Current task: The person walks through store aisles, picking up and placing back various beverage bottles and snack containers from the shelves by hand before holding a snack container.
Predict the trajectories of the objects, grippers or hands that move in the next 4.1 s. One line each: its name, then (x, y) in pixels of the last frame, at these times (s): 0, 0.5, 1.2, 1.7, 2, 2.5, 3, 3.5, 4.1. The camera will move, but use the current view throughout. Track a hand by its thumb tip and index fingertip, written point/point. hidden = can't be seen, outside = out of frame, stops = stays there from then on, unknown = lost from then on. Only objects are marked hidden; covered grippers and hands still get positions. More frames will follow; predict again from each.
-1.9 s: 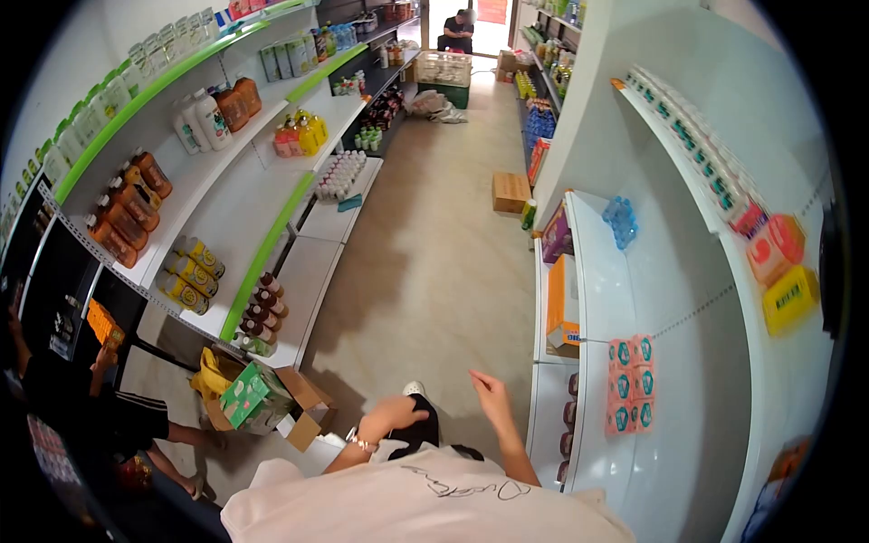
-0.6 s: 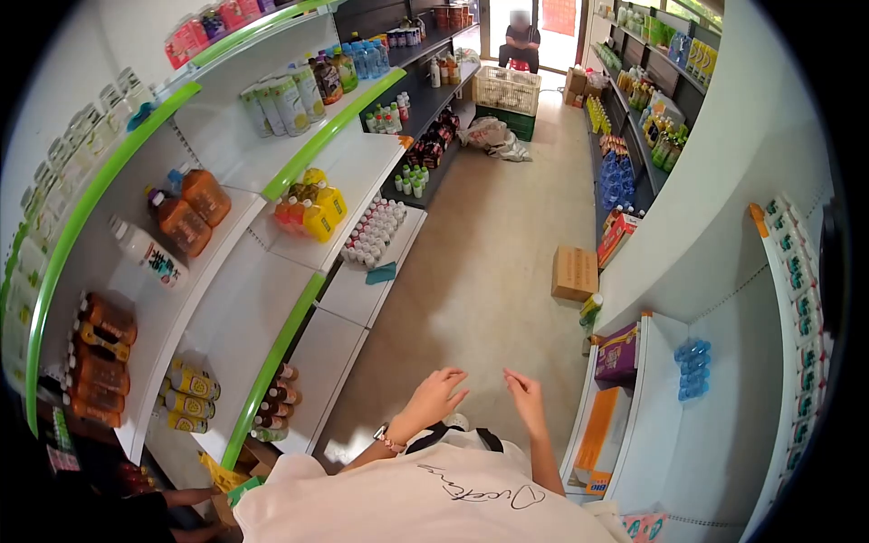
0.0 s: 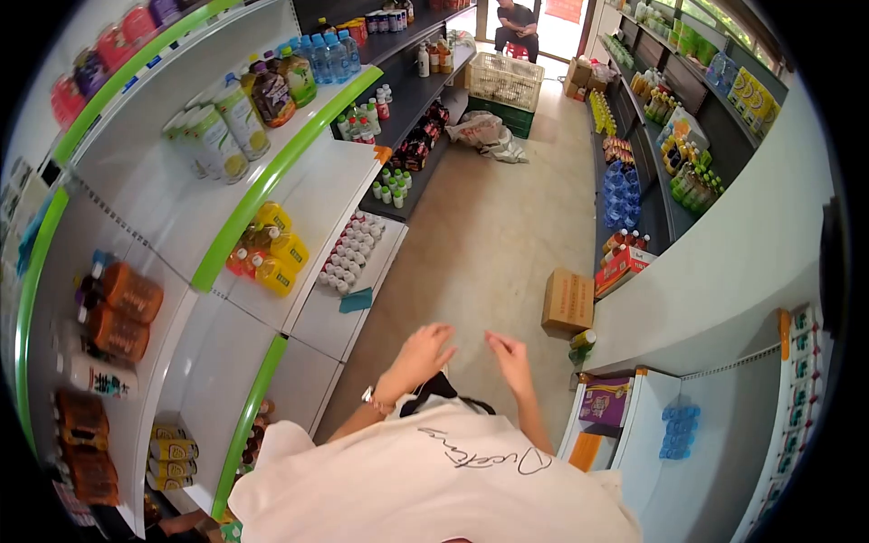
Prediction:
red chip canister with yellow lid: hidden (350, 30) (350, 30) (350, 30) (350, 30) (350, 30) (347, 23) (372, 15) (443, 51)
left hand: (454, 348)/(452, 328) (461, 220)/(457, 210) (474, 92)/(466, 87) (451, 60)/(442, 56) (430, 32)/(421, 28) (402, 11)/(387, 8) (370, 9)/(355, 11) outside (471, 17)/(459, 15)
right hand: (491, 336)/(486, 330) (481, 219)/(476, 216) (489, 90)/(484, 91) (461, 54)/(457, 55) (435, 34)/(431, 34) (405, 11)/(398, 10) (383, 19)/(374, 13) (401, 1)/outside (473, 34)/(447, 25)

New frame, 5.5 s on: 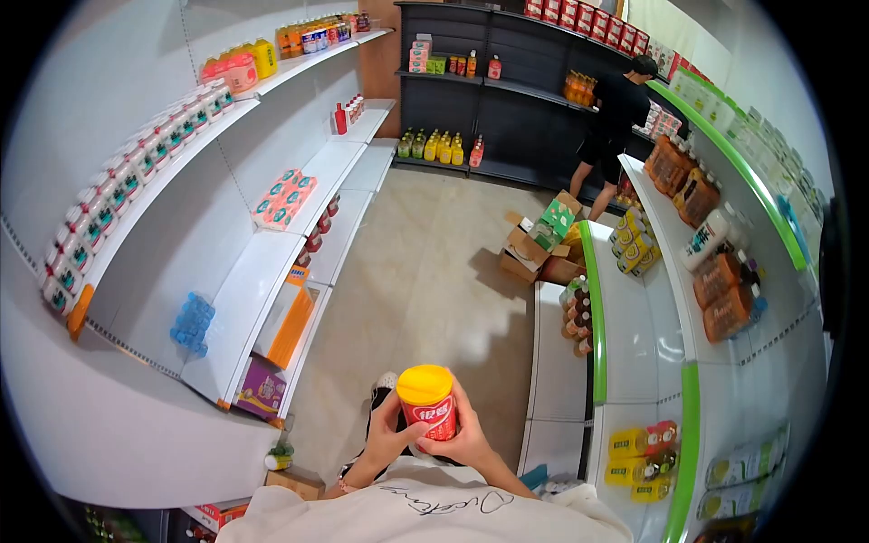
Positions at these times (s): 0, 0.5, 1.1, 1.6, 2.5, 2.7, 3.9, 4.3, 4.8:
red chip canister with yellow lid: (428, 403) (401, 222) (408, 170) (431, 123) (424, 77) (427, 79) (438, 51) (439, 53) (440, 44)
left hand: (428, 423)/(421, 386) (395, 208)/(394, 190) (405, 151)/(402, 150) (430, 105)/(426, 105) (422, 67)/(421, 65) (425, 68)/(424, 68) (437, 43)/(435, 39) stops
right hand: (417, 437)/(446, 367) (388, 217)/(407, 187) (404, 154)/(414, 146) (426, 108)/(436, 102) (421, 64)/(428, 62) (425, 65)/(431, 64) (435, 49)/(439, 49) stops

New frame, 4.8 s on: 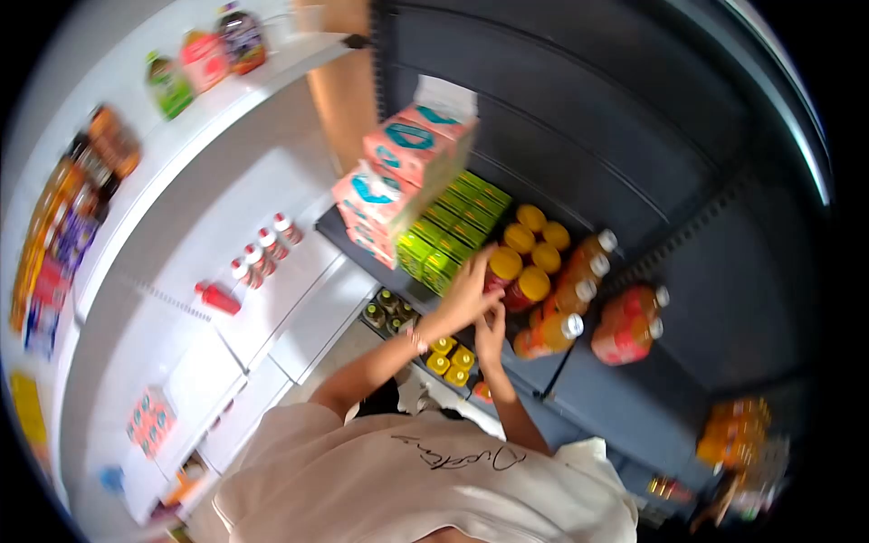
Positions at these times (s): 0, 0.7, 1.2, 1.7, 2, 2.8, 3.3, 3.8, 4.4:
red chip canister with yellow lid: (501, 269) (523, 298) (523, 298) hidden hidden hidden hidden hidden hidden
left hand: (501, 289)/(493, 243) (359, 500)/(335, 486) outside outside outside unknown
right hand: (476, 309)/(483, 299) (332, 416)/(325, 421) outside outside outside unknown

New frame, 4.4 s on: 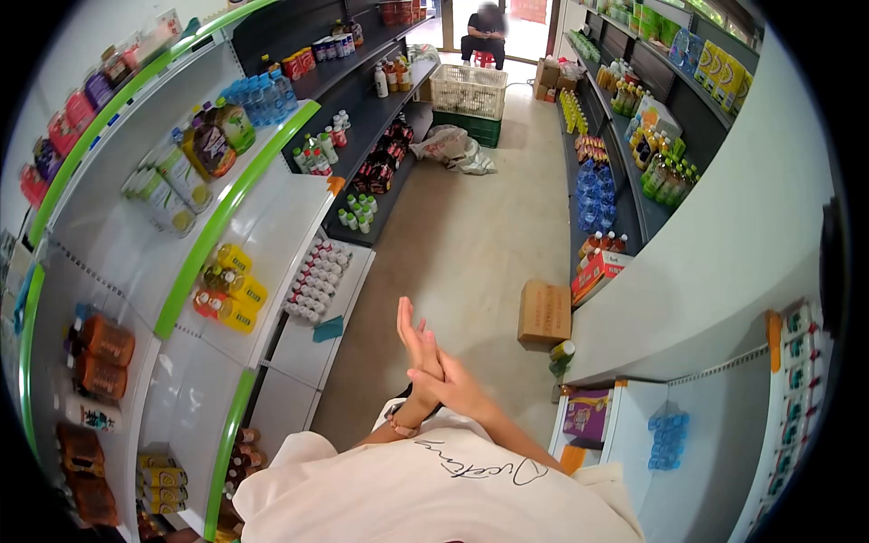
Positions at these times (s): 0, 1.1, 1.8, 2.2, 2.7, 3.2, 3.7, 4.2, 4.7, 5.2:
red chip canister with yellow lid: (307, 58) (307, 58) (307, 58) (307, 58) (307, 58) (307, 58) (295, 52) (312, 47) (348, 60) (407, 93)
left hand: (428, 331)/(405, 298) (467, 98)/(452, 80) (423, 25)/(413, 22) (386, 21)/(380, 21) (359, 19)/(352, 16) (350, 14)/(344, 12) (314, 24)/(305, 22) (329, 22)/(322, 15) (363, 12)/(355, 7) (409, 30)/(398, 35)
right hand: (412, 375)/(416, 332) (442, 81)/(446, 70) (422, 37)/(414, 34) (389, 30)/(384, 27) (360, 26)/(355, 23) (352, 21)/(345, 21) (340, 20)/(333, 24) (339, 29)/(330, 26) (364, 33)/(351, 32) (416, 44)/(413, 52)

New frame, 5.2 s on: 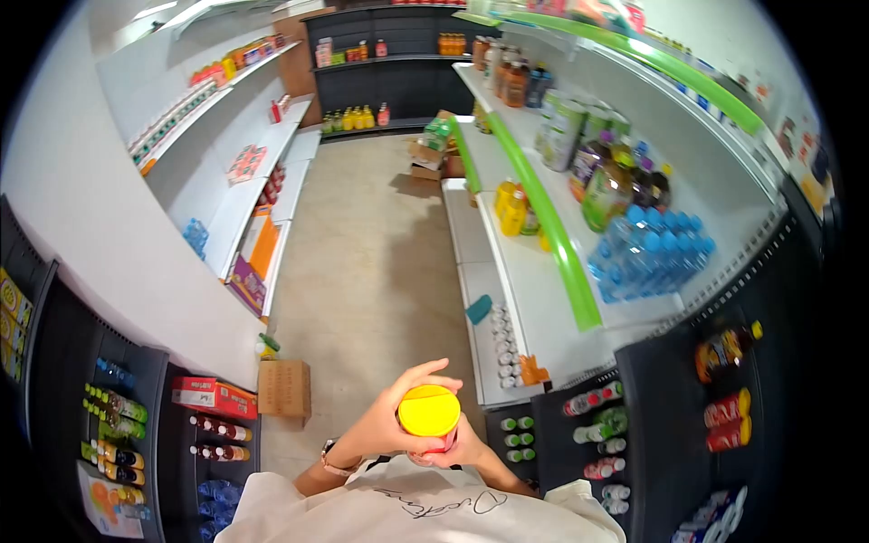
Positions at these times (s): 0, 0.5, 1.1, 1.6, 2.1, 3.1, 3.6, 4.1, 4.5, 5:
red chip canister with yellow lid: (429, 418) (399, 301) (411, 170) (386, 100) (379, 86) (368, 58) (347, 51) (350, 48) (354, 39) (343, 36)
left hand: (444, 443)/(445, 361) (384, 269)/(377, 222) (390, 122)/(378, 99) (331, 74)/(339, 63) (338, 60)/(342, 54) (339, 42)/(344, 40) (335, 34)/(337, 36) (339, 31)/(340, 33) stops
right hand: (424, 458)/(413, 410) (375, 292)/(377, 249) (386, 151)/(393, 134) (363, 69)/(363, 64) (359, 66)/(364, 66) (356, 49)/(360, 47) (340, 44)/(344, 39) (344, 41)/(347, 40) (347, 34)/(352, 32) (339, 33)/(342, 32)

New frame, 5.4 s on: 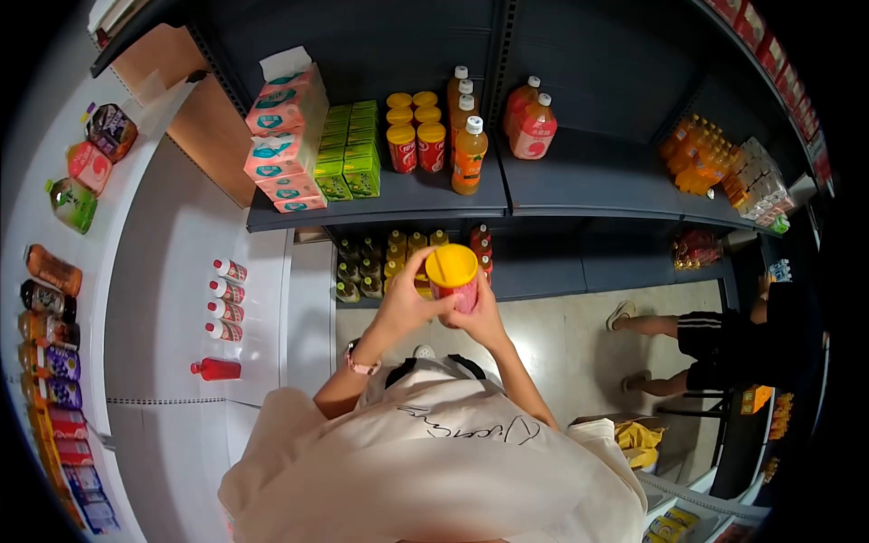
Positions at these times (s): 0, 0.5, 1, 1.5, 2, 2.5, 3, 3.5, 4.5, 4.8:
red chip canister with yellow lid: (454, 277) (424, 158) (433, 152) (433, 149) (443, 149) (443, 149) hidden hidden hidden hidden
left hand: (457, 297)/(443, 249) (435, 166)/(415, 139) (439, 154)/(428, 131) (435, 147)/(420, 127) (427, 164)/(400, 144) (358, 406)/(349, 395) (393, 520)/(382, 512) outside outside outside
right hand: (443, 305)/(457, 265) (425, 199)/(440, 175) (427, 172)/(443, 166) (422, 182)/(444, 164) (425, 205)/(438, 184) (335, 349)/(327, 354) outside outside unknown

